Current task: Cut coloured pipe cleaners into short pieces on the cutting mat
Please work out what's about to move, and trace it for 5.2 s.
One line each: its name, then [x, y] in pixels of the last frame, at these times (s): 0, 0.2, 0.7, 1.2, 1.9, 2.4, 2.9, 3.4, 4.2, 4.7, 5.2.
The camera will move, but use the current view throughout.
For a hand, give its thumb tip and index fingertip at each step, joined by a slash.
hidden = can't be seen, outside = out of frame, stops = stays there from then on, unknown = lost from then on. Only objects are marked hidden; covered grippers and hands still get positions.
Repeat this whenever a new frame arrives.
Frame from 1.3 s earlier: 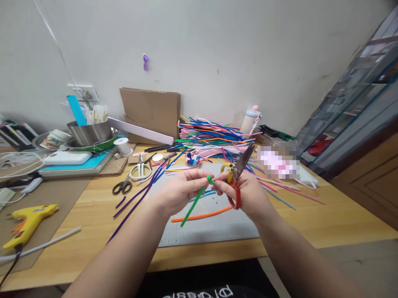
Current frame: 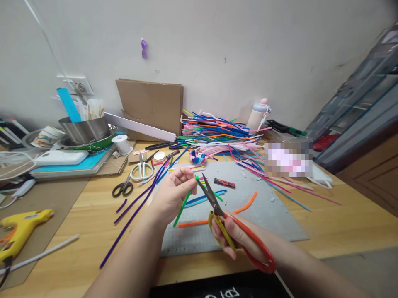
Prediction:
red and yellow scissors: [221, 216] [221, 216] [221, 213] [223, 217] [241, 183] [244, 172] [256, 176] [225, 241] [220, 250] [225, 249] [238, 239]
green pipe cleaner: [185, 201] [186, 206] [205, 192] [204, 195] [187, 171] [213, 202] [205, 208] stops
green pipe cleaner offcut: hidden hidden hidden hidden [224, 175] [231, 163] [239, 173] stops
orange pipe cleaner: [208, 222] [208, 222] [208, 222] [208, 222] [208, 222] [208, 222] [230, 217] [198, 243] [186, 257] [189, 256] [195, 256]
left hand: [197, 180]/[193, 176] [202, 185]/[203, 180] [209, 191]/[205, 197] [207, 192]/[200, 200] [191, 173]/[193, 177] [206, 191]/[210, 185] [210, 218]/[211, 221] [190, 243]/[192, 245] [166, 285]/[167, 257] [169, 284]/[166, 256] [169, 283]/[167, 256]
right hand: [226, 219]/[221, 240] [224, 213]/[219, 236] [234, 208]/[215, 240] [240, 210]/[227, 241] [223, 187]/[226, 192] [238, 171]/[243, 174] [244, 179]/[246, 180] [234, 239]/[235, 247] [226, 246]/[225, 257] [232, 248]/[229, 257] [226, 240]/[230, 243]

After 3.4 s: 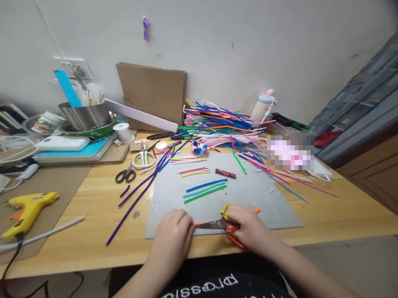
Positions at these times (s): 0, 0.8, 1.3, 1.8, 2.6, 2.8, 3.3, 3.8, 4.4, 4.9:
red and yellow scissors: [224, 224] [222, 231] [227, 230] [240, 222] [240, 217] [256, 183] [261, 188] stops
orange pipe cleaner: [200, 223] [186, 236] [188, 235] [194, 235] [199, 240] [202, 236] [200, 237] [195, 239] [194, 239] [192, 239]
left hand: [191, 225]/[192, 227] [168, 260]/[169, 237] [170, 260]/[168, 236] [171, 259]/[169, 236] [170, 257]/[169, 235] [169, 257]/[169, 235] [169, 256]/[169, 235] [170, 257]/[169, 235] [174, 259]/[169, 234] [174, 260]/[169, 235]
right hand: [233, 223]/[234, 230] [225, 229]/[224, 238] [230, 231]/[228, 239] [226, 224]/[229, 226] [232, 222]/[231, 220] [255, 194]/[255, 191] [221, 226]/[218, 220] [217, 230]/[215, 235] [219, 232]/[212, 236] [220, 232]/[214, 237]

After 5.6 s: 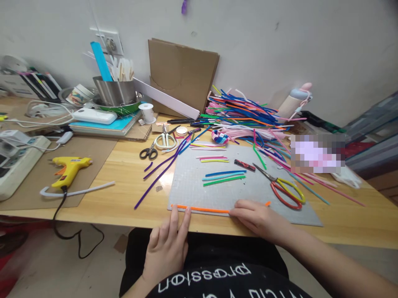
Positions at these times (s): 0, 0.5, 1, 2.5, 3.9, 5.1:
red and yellow scissors: [277, 185] [277, 185] [277, 185] [277, 185] [274, 184] [247, 192]
orange pipe cleaner: [221, 211] [221, 211] [220, 212] [268, 164] [228, 166] [226, 163]
left hand: [185, 234]/[190, 211] [186, 233]/[190, 209] [185, 233]/[190, 209] [266, 152]/[258, 160] [242, 152]/[235, 158] [238, 152]/[235, 154]
right hand: [239, 215]/[229, 218] [239, 213]/[230, 217] [237, 212]/[236, 218] [272, 155]/[264, 153] [281, 183]/[280, 180] [263, 183]/[243, 205]

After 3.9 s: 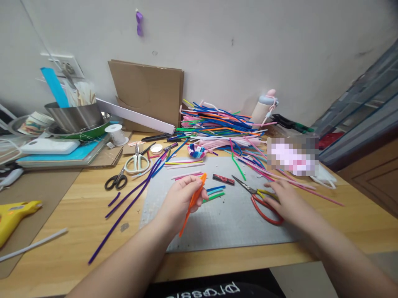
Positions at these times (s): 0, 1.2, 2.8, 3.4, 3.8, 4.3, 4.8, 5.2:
red and yellow scissors: [257, 196] [221, 223] [270, 184] stops
orange pipe cleaner: [195, 197] [194, 192] [200, 204] [201, 175] [209, 197] stops
orange pipe cleaner offcut: hidden hidden [206, 201] [248, 168] [232, 174] [231, 169] stops
left hand: [206, 180]/[202, 186] [204, 180]/[202, 181] [195, 175]/[197, 177] [202, 180]/[206, 178] [210, 206]/[208, 182] [202, 201]/[206, 196] stops
right hand: [263, 197]/[262, 192] [230, 218]/[212, 249] [259, 184]/[262, 184] [249, 175]/[246, 179] [237, 170]/[238, 164] [256, 141]/[254, 142] [282, 148]/[278, 143] [281, 147]/[277, 147]

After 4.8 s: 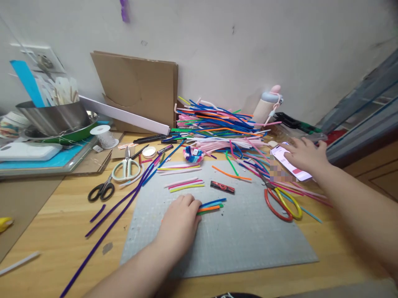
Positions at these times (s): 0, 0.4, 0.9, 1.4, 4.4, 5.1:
right hand: [286, 151]/[281, 145] [285, 150]/[280, 149] [290, 154]/[284, 151] [301, 160]/[298, 166] [308, 164]/[310, 157] [306, 163]/[315, 155]

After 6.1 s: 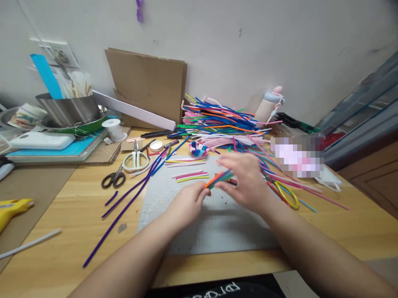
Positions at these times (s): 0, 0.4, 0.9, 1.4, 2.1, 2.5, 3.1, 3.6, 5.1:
green pipe cleaner: [223, 180] [228, 173] [224, 180] [224, 182] [224, 183] [223, 184] [224, 181] [223, 184] [207, 214]
orange pipe cleaner: [215, 180] [218, 173] [217, 176] [221, 171] [219, 175] [217, 179] [216, 176] [218, 172] [200, 196]
pair of short blue pipe cleaners: [220, 178] [225, 169] [222, 176] [226, 173] [222, 178] [221, 180] [220, 178] [221, 177] [202, 202]
left hand: [209, 189]/[211, 196] [220, 189]/[216, 199] [193, 175]/[194, 174] [212, 195]/[216, 191] [207, 200]/[206, 202] [210, 204]/[206, 201] [208, 202]/[208, 203] [204, 196]/[205, 198] [194, 197]/[195, 200]
right hand: [219, 181]/[218, 167] [210, 177]/[199, 180] [211, 180]/[204, 181] [217, 177]/[209, 180] [215, 181]/[206, 188] [212, 183]/[205, 187] [211, 182]/[204, 185] [212, 181]/[208, 184] [209, 194]/[199, 192]

